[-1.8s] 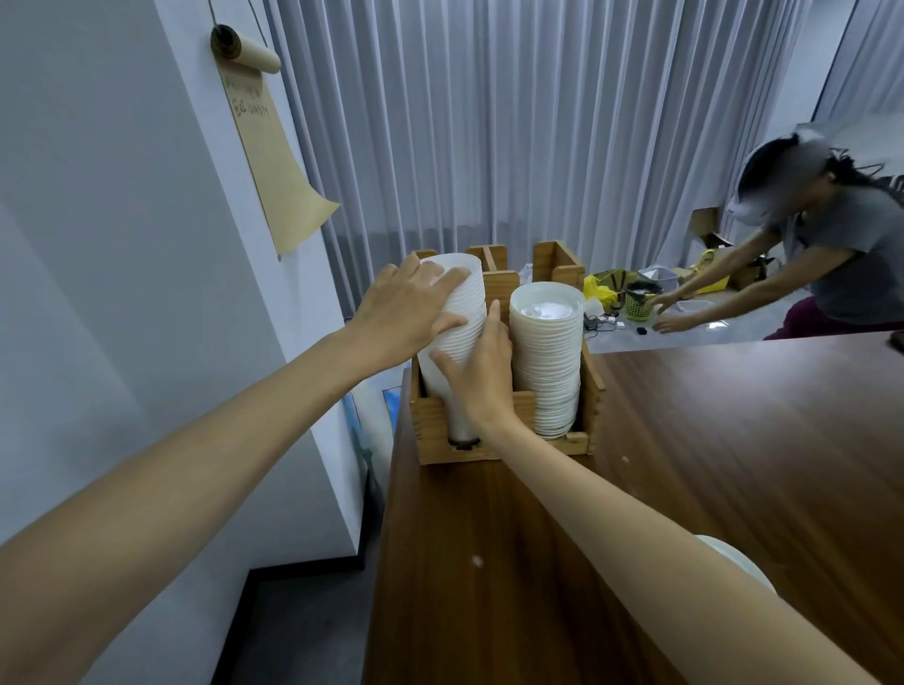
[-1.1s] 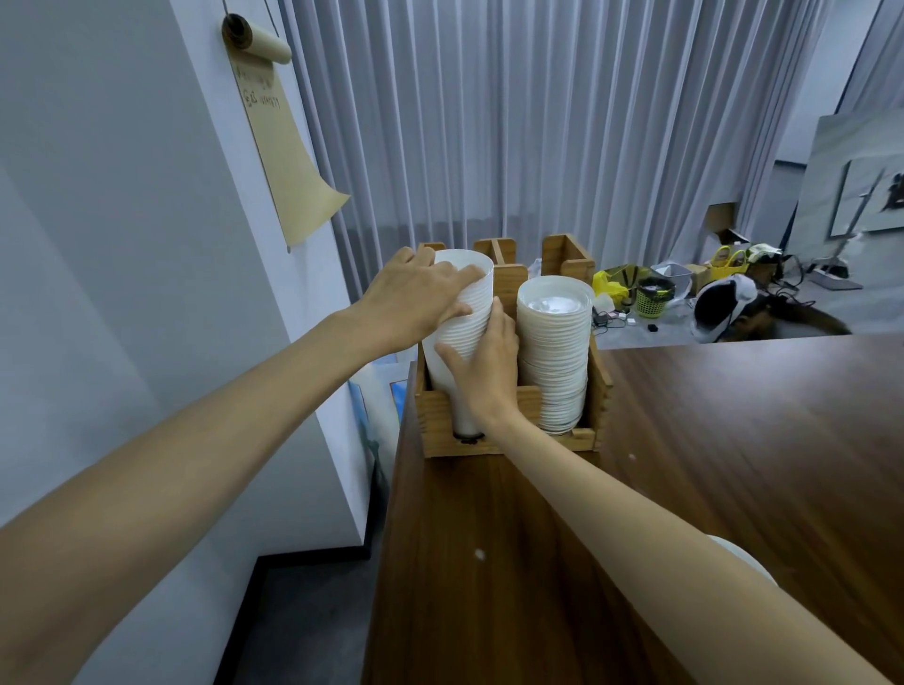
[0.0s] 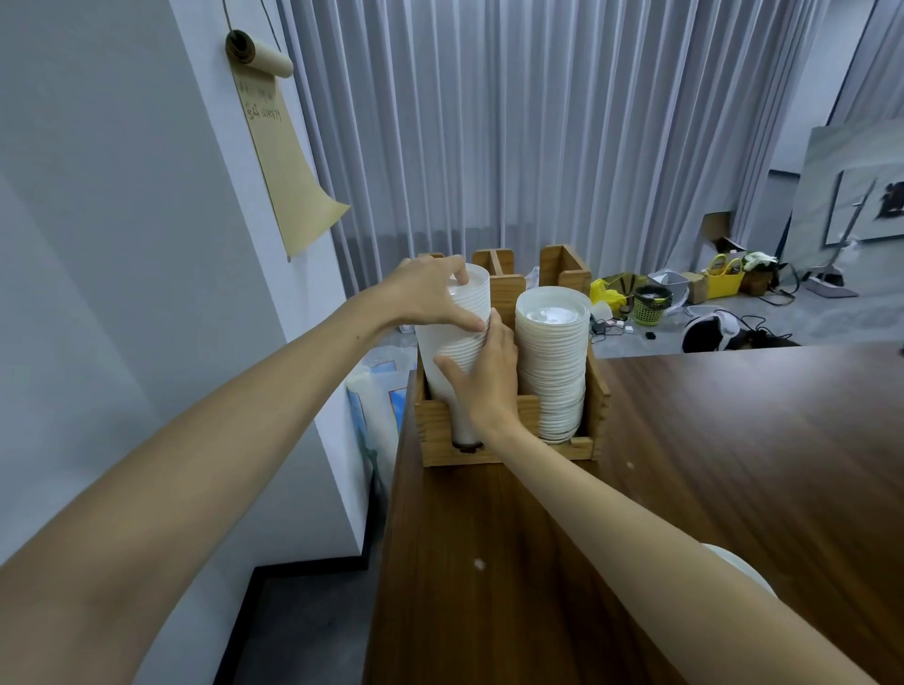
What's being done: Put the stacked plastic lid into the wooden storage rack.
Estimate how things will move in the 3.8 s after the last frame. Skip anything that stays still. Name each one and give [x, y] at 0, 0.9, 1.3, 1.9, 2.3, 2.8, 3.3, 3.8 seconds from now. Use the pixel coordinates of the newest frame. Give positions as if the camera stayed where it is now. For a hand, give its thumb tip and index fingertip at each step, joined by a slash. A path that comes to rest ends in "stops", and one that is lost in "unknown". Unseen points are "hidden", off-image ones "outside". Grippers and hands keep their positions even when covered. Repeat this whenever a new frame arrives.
short stack of translucent plastic lids: [459, 290] [456, 295] [430, 265] [432, 440] [426, 480] [499, 504] [498, 502] [491, 505]
left hand: [485, 323]/[465, 280] [483, 317]/[455, 274] [458, 262]/[426, 236] [452, 465]/[429, 398] [447, 501]/[427, 437] [521, 535]/[477, 462] [534, 553]/[487, 465] [531, 568]/[492, 470]
right hand: [438, 353]/[495, 305] [439, 355]/[496, 308] [435, 363]/[495, 306] [459, 427]/[443, 411] [527, 475]/[496, 449] [552, 484]/[498, 477] [543, 489]/[500, 466] [535, 478]/[482, 476]

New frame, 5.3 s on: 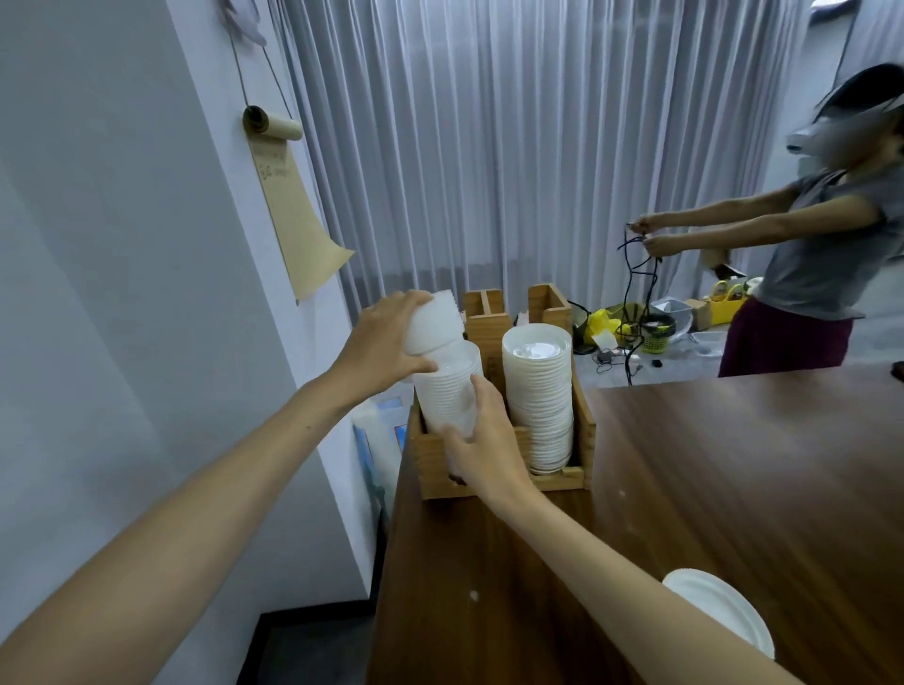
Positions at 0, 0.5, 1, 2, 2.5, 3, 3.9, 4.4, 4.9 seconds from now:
short stack of translucent plastic lids: [432, 323] [445, 334] [452, 325] [450, 331] [449, 331] [440, 336] stops
small stack of white cup lids: [720, 613] [720, 613] [720, 613] [720, 613] [720, 613] [720, 613] [668, 560] [582, 398] [555, 324]
left hand: [443, 366]/[428, 298] [451, 369]/[450, 310] [452, 362]/[462, 318] [460, 367]/[461, 316] [466, 375]/[460, 317] [549, 456]/[548, 413] [663, 606]/[647, 505] [576, 435]/[574, 381] [544, 347]/[540, 317]
right hand: [443, 421]/[472, 366] [444, 418]/[476, 362] [445, 418]/[475, 362] [430, 390]/[483, 347] [431, 391]/[488, 349] [561, 468]/[548, 447] [666, 556]/[666, 514] [583, 398]/[575, 379] [581, 352]/[569, 345]

